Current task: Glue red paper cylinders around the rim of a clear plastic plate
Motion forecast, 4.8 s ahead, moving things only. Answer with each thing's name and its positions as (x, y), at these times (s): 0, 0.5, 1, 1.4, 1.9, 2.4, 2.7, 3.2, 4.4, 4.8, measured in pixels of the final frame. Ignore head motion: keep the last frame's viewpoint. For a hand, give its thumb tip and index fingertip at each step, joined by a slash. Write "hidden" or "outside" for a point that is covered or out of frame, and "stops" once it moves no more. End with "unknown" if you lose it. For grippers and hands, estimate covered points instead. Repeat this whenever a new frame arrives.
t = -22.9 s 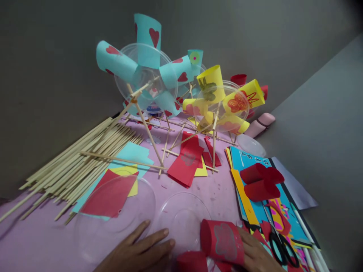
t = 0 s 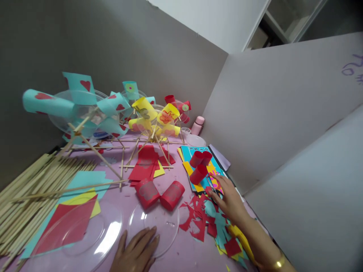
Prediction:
red paper cylinder: (199, 175) (202, 181) (201, 226) (182, 239) (181, 235) (182, 236) (181, 235) (183, 237) stops
right hand: (211, 191)/(212, 179) (201, 192)/(201, 191) (208, 224)/(206, 211) (214, 232)/(208, 222) (187, 243)/(179, 226) (186, 243)/(178, 225) (185, 242)/(177, 230) (183, 249)/(177, 234) (184, 254)/(179, 234) (185, 248)/(178, 233)

